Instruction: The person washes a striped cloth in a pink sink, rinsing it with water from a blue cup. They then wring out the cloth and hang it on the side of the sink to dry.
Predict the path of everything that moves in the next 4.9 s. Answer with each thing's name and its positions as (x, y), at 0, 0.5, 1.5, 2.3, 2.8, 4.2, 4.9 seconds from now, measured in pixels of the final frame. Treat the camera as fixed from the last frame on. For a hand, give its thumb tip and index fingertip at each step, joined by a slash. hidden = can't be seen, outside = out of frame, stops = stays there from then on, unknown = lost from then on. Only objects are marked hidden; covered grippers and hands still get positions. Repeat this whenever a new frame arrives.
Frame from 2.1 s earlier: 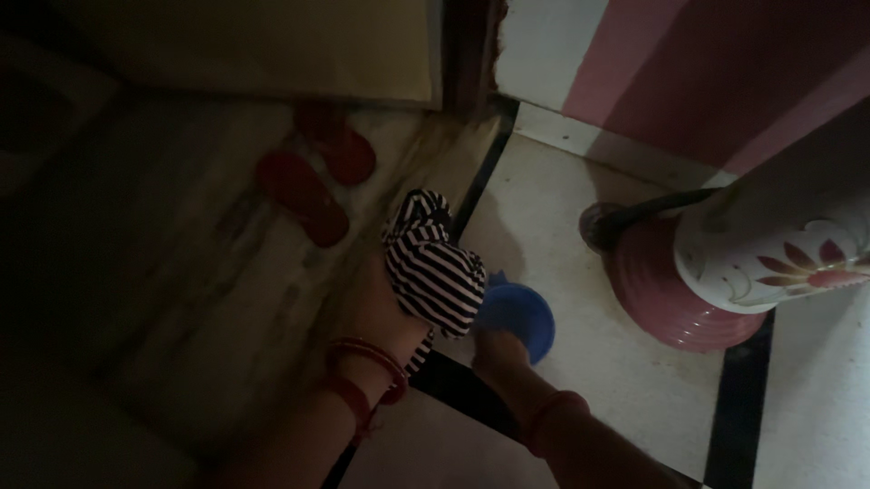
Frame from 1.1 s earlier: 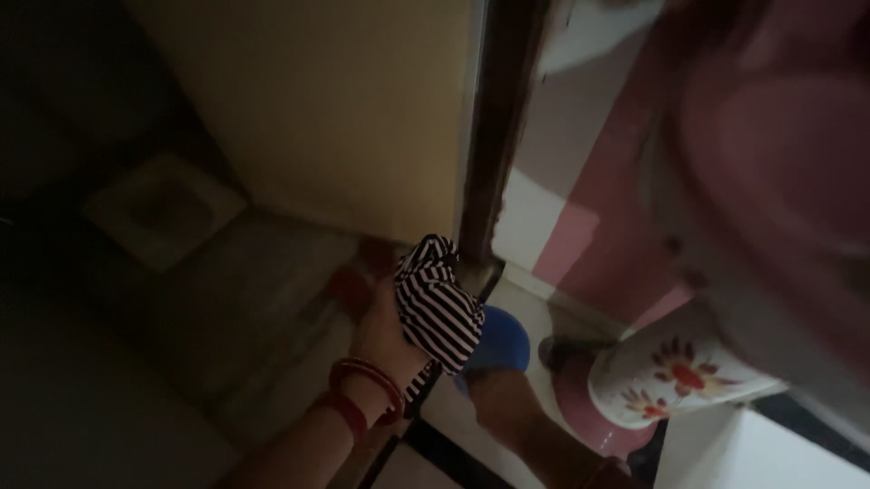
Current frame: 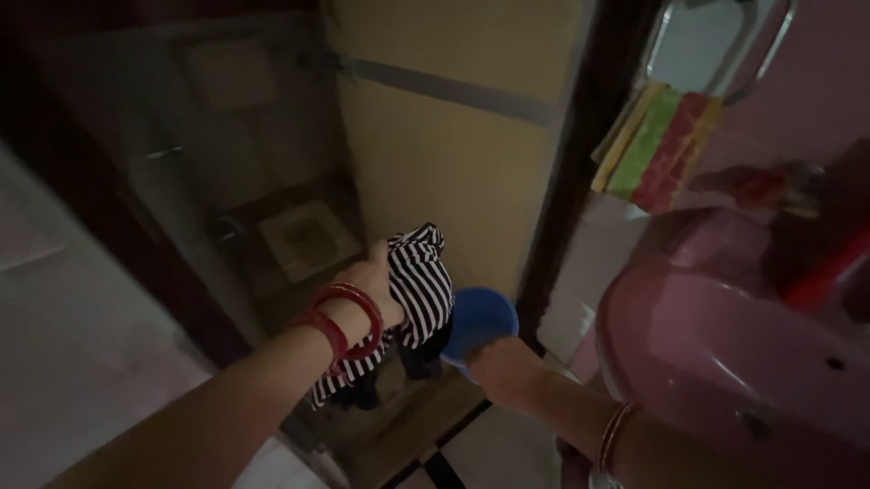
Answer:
black and white striped cloth: (416, 302) (347, 356) outside outside outside (588, 295) (674, 278)
blue plastic mug: (480, 326) (428, 353) outside outside outside (702, 339) (772, 387)
left hand: (388, 314)/(378, 244) (331, 378)/(291, 307) outside outside outside (607, 281)/(549, 229) (701, 258)/(651, 198)
right hand: (491, 380)/(490, 377) (451, 402)/(445, 394) outside outside outside (712, 372)/(715, 366) (776, 404)/(775, 403)

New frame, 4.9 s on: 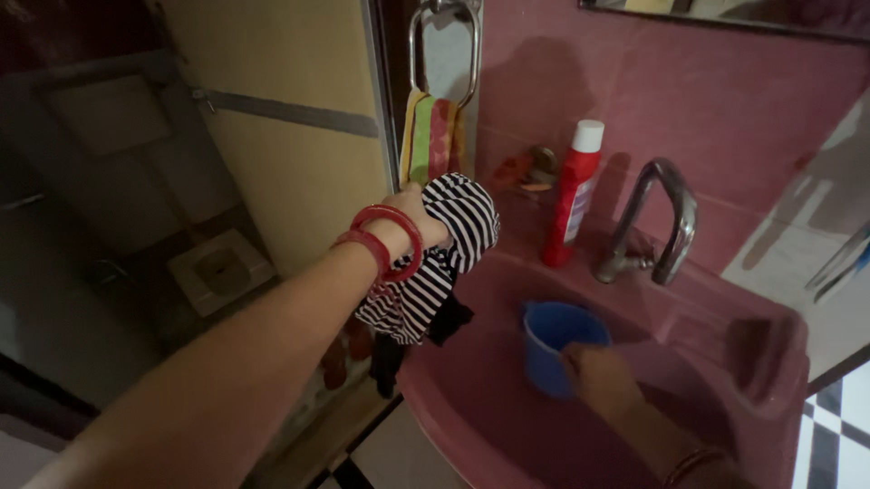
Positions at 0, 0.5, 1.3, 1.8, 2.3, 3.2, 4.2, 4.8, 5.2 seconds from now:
black and white striped cloth: (435, 265) (447, 283) (455, 292) (436, 253) (382, 250) (420, 292) (404, 311) (432, 364) (466, 412)
blue plastic mug: (561, 345) (561, 364) (553, 367) (546, 361) stops
left hand: (443, 245)/(413, 199) (456, 268)/(429, 220) (462, 278)/(437, 230) (435, 230)/(420, 184) (352, 217)/(328, 176) (369, 339)/(405, 290) (347, 352)/(371, 318) (400, 381)/(433, 335) (431, 426)/(462, 379)
right hand: (565, 359)/(568, 359) (561, 378)/(570, 384) (521, 329)/(529, 327) (502, 235)/(453, 256) (442, 288)/(419, 305) (424, 269)/(436, 252) (369, 337)/(415, 278) (409, 395)/(441, 336) (437, 450)/(473, 386)

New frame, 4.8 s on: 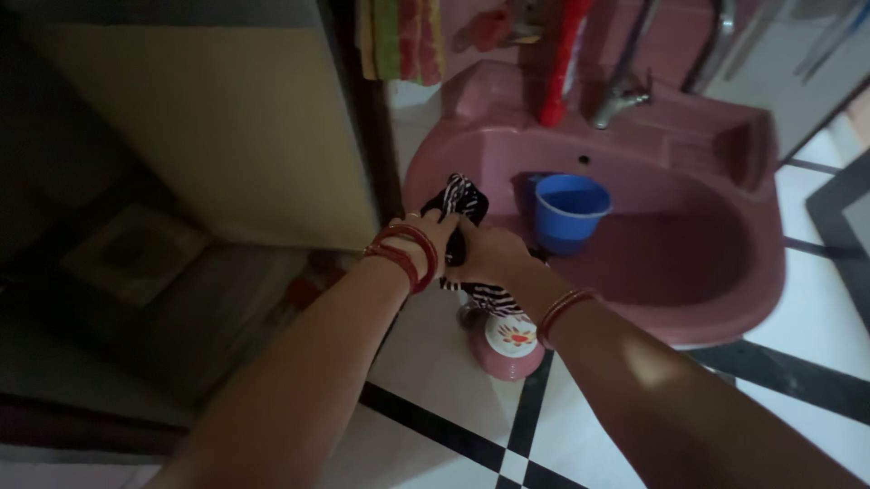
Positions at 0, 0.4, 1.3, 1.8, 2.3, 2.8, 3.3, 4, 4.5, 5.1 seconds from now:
black and white striped cloth: (459, 244) (511, 275) (563, 300) (587, 323) (563, 310) (554, 304) (618, 302) (678, 278) (634, 284) (568, 285)
left hand: (435, 269)/(451, 217) (483, 297)/(496, 248) (547, 344)/(532, 314) (559, 322)/(534, 303) (521, 315)/(510, 292) (545, 339)/(517, 315) (602, 364)/(556, 339) (721, 361)/(654, 300) (621, 382)/(566, 303) (547, 349)/(497, 283)
right hand: (446, 280)/(456, 217) (496, 316)/(508, 252) (576, 348)/(545, 275) (612, 359)/(569, 300) (536, 360)/(526, 297) (536, 360)/(520, 296) (625, 363)/(594, 320) (673, 325)/(636, 296) (584, 341)/(573, 307) (530, 325)/(514, 303)

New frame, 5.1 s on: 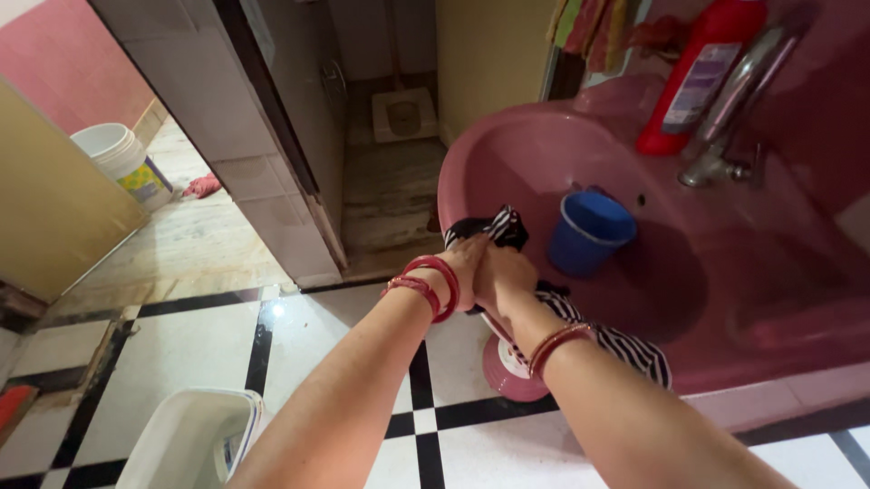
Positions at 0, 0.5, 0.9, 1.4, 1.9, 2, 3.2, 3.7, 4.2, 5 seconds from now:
black and white striped cloth: (533, 288) (528, 296) (567, 325) (580, 318) (515, 292) (499, 288) (599, 328) (681, 310) (701, 306) (702, 287)
left hand: (468, 302)/(484, 234) (472, 320)/(481, 246) (509, 366)/(518, 286) (473, 347)/(472, 303) (447, 325)/(432, 279) (441, 330)/(429, 281) (534, 327)/(540, 303) (614, 359)/(616, 320) (643, 350)/(635, 306) (653, 308)/(638, 265)
right hand: (474, 276)/(484, 260) (476, 283)/(488, 270) (511, 337)/(520, 303) (531, 347)/(538, 311) (463, 275)/(481, 270) (450, 263)/(477, 257) (561, 361)/(566, 324) (671, 368)/(656, 311) (687, 336)/(667, 280) (646, 334)/(647, 288)

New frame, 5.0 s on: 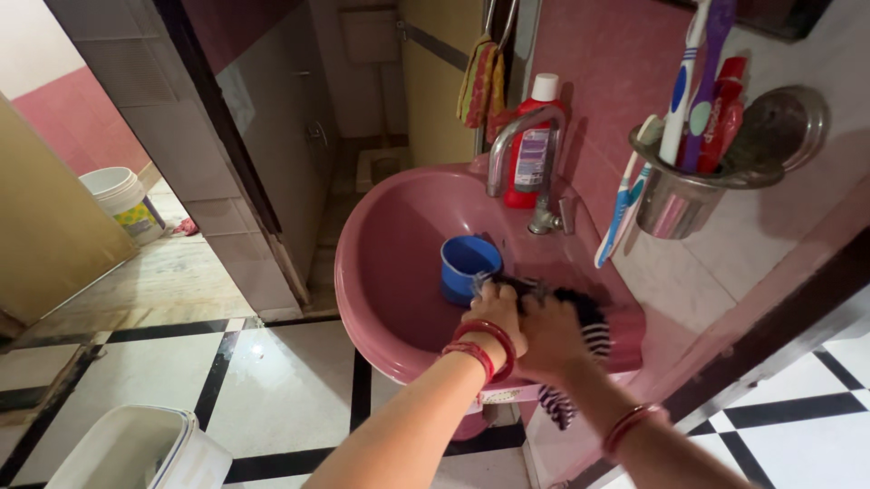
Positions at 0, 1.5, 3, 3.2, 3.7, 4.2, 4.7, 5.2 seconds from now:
black and white striped cloth: (551, 319) (551, 302) (592, 321) (589, 334) (565, 357) (543, 366) (532, 372) (509, 372)
left hand: (513, 336)/(506, 300) (528, 337)/(530, 279) (584, 350)/(596, 294) (582, 369)/(596, 321) (537, 403)/(550, 367) (509, 394)/(517, 375) (493, 385)/(496, 376) (465, 380)/(464, 372)
right hand: (501, 358)/(509, 319) (523, 302)/(537, 265) (588, 317)/(608, 283) (586, 354)/(606, 315) (539, 394)/(556, 352) (513, 411)/(528, 361) (498, 419)/(511, 365) (473, 421)/(484, 357)

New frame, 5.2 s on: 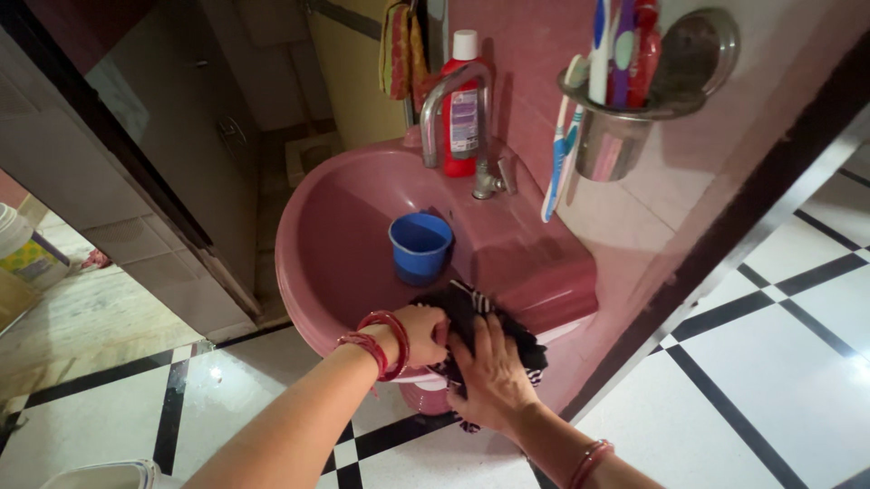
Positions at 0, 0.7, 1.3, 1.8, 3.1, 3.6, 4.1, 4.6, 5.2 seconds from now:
black and white striped cloth: (478, 337) (433, 342) (461, 341) (443, 336) (349, 311) (345, 295) (372, 312) (361, 304) (336, 269)
left hand: (437, 354)/(435, 347) (396, 354)/(390, 313) (439, 367)/(423, 313) (403, 370)/(398, 323) (320, 302)/(340, 265) (315, 286)/(338, 254) (323, 333)/(348, 291) (320, 319)/(344, 272) (311, 275)/(327, 236)
right hand: (452, 391)/(452, 327) (413, 370)/(410, 327) (453, 365)/(440, 322) (433, 361)/(416, 325) (305, 309)/(338, 270) (312, 291)/(340, 260) (346, 316)/(369, 290) (330, 296)/(356, 279) (319, 253)/(343, 244)

